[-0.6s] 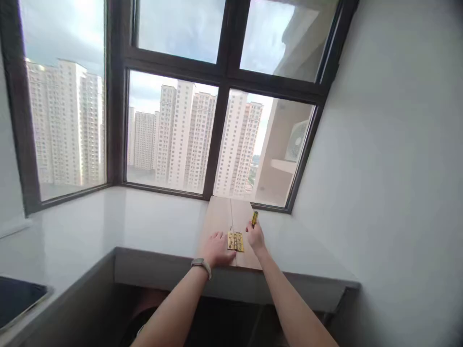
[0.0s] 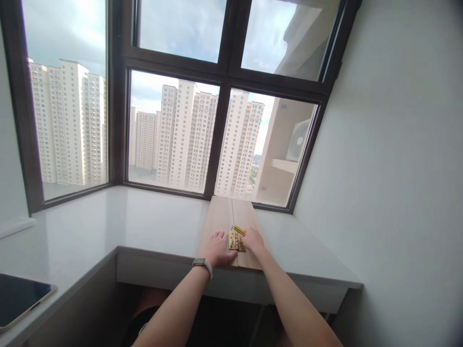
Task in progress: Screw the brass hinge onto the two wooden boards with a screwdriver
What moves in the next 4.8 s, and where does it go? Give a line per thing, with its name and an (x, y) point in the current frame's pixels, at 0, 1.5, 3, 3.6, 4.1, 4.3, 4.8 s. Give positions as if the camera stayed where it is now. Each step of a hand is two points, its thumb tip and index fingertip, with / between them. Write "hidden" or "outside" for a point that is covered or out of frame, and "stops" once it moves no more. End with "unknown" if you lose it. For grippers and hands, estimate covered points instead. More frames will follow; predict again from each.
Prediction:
yellow and black screwdriver: (242, 232) (242, 233) (242, 214) (238, 220) (237, 221) (236, 223) (234, 224)
right hand: (241, 236)/(244, 236) (240, 236)/(243, 236) (240, 208)/(242, 210) (235, 217)/(238, 218) (232, 219)/(239, 221) (231, 221)/(239, 224) (233, 224)/(231, 216)

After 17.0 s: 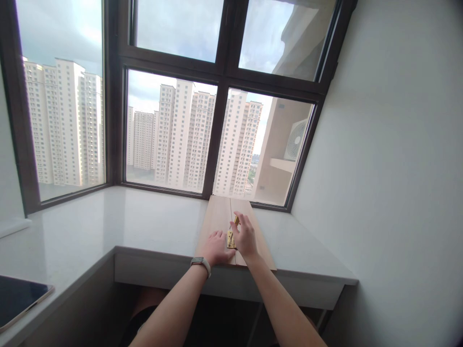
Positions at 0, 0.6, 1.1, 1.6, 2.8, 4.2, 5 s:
yellow and black screwdriver: (236, 223) (236, 222) (241, 216) (244, 241) (241, 238) hidden (246, 224)
right hand: (236, 222)/(234, 214) (236, 222)/(234, 213) (242, 215)/(241, 205) (229, 237)/(233, 237) (231, 243)/(229, 241) unknown

